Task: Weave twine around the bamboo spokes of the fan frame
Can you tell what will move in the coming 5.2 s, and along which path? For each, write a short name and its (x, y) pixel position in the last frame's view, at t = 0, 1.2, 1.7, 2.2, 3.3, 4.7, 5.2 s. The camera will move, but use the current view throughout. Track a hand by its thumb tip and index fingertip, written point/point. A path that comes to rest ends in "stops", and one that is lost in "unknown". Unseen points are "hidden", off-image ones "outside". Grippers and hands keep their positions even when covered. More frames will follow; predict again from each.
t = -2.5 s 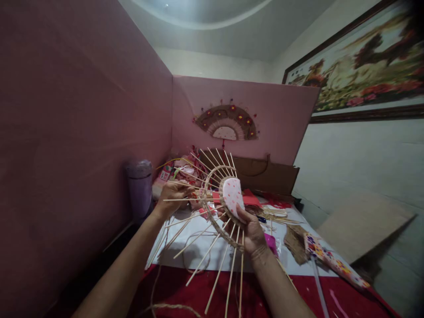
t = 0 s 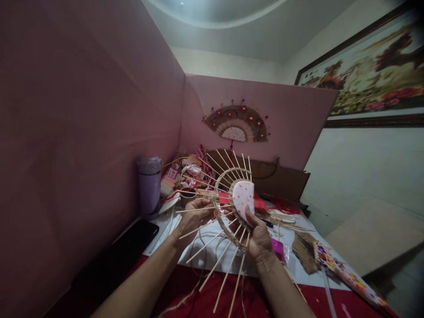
bamboo-spoke fan frame with pink dotted center: (231, 205) (224, 206) (227, 203) (229, 203) (223, 206) stops
jute twine: (203, 261) (200, 252) (184, 254) (164, 252) (164, 258) (164, 263) (164, 262)
left hand: (216, 207)/(211, 208) (206, 197)/(204, 197) (209, 198)/(208, 199) (195, 185)/(192, 185) (201, 180)/(199, 180) (198, 199)/(199, 207) (198, 198)/(197, 205)
right hand: (242, 207)/(236, 204) (236, 210)/(228, 210) (240, 209)/(230, 209) (241, 208)/(231, 209) (235, 212)/(224, 211) stops

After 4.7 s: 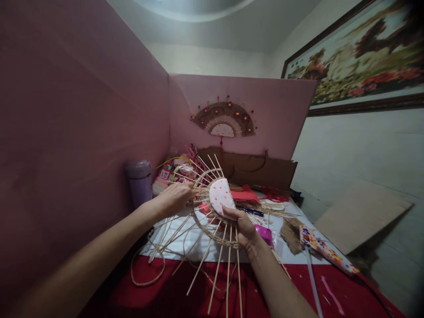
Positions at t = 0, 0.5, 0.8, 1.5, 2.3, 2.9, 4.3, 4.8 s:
jute twine: (158, 261) (159, 260) (159, 260) (160, 259) (175, 228) (176, 223) (202, 246) (190, 241)
left hand: (188, 198)/(190, 206) (188, 197)/(188, 204) (186, 199)/(186, 205) (187, 194)/(187, 198) (164, 174)/(168, 176) (167, 171)/(171, 174) (210, 205)/(213, 202) (188, 196)/(186, 189)
right hand: (222, 208)/(213, 209) (222, 208)/(213, 209) (220, 209)/(211, 210) (222, 209)/(213, 211) (226, 208)/(217, 210) (231, 205)/(223, 205) (230, 205)/(219, 203) (231, 204)/(222, 206)

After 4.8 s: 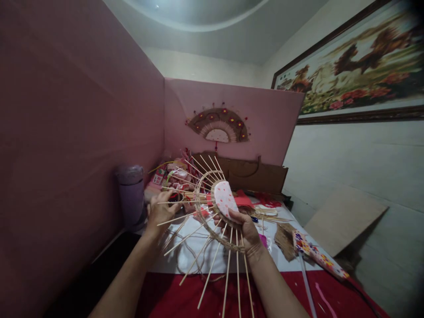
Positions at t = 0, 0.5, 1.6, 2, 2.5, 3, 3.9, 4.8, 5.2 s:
jute twine: (184, 252) (183, 245) (183, 252) (183, 248) (181, 247) (184, 249) (183, 245) stops
left hand: (183, 203)/(181, 195) (180, 206)/(179, 196) (189, 203)/(189, 201) (189, 200)/(191, 197) (188, 201)/(188, 198) (193, 203)/(196, 198) (193, 206)/(196, 194) stops

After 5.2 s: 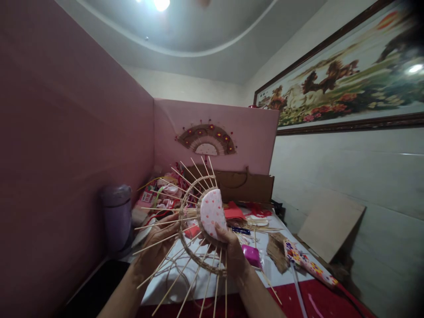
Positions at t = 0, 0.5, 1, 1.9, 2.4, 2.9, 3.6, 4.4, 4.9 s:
bamboo-spoke fan frame with pink dotted center: (201, 221) (203, 230) (209, 233) (208, 247) stops
jute twine: (172, 267) (177, 268) (188, 273) (172, 274) stops
left hand: (183, 225)/(187, 210) (185, 226)/(185, 220) (194, 240)/(195, 226) (111, 264)/(113, 250) unknown
right hand: (217, 225)/(206, 226) (215, 220)/(212, 228) (222, 223)/(221, 229) (224, 223)/(221, 221) (221, 223)/(218, 223) (220, 224)/(218, 225) (218, 225)/(215, 226) stops

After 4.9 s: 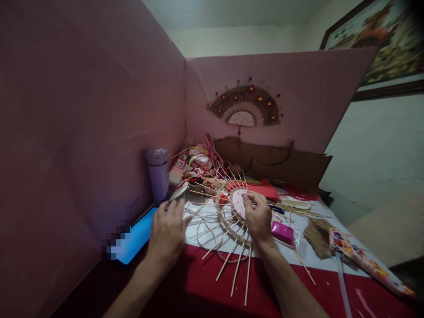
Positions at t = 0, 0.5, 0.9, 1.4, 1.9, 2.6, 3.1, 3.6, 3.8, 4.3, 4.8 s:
left hand: (189, 217)/(185, 202) (245, 202)/(249, 191) (238, 205)/(236, 209) (236, 204)/(237, 207) (237, 206)/(237, 208) (235, 205)/(234, 209) (235, 205)/(234, 210) (236, 205)/(235, 209) (236, 205)/(235, 209) (233, 204)/(234, 210) (235, 210)/(237, 211)
right hand: (246, 195)/(242, 196) (255, 192)/(248, 195) (246, 194)/(242, 199) (239, 196)/(241, 203) (238, 196)/(240, 203) (238, 197)/(239, 202) (241, 195)/(240, 205) (239, 195)/(242, 207) (237, 196)/(240, 203) (239, 195)/(241, 206) (241, 195)/(240, 202)

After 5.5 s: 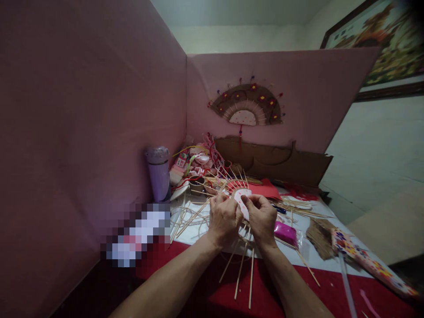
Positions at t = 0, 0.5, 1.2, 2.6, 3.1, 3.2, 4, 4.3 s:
bamboo-spoke fan frame with pink dotted center: (235, 213) (235, 213) (235, 213) (252, 198) (255, 189) (254, 191) (245, 205) (246, 210)
jute twine: (202, 226) (202, 226) (202, 226) hidden (217, 221) (217, 221) (214, 223) (211, 225)
left hand: (240, 207)/(239, 212) (236, 205)/(239, 208) (220, 191)/(220, 189) unknown
right hand: (244, 195)/(247, 201) (252, 193)/(246, 201) (269, 190)/(258, 195) (264, 185)/(263, 186) (270, 176)/(265, 177) (269, 177)/(263, 177) (257, 192)/(252, 193) (260, 198)/(255, 199)

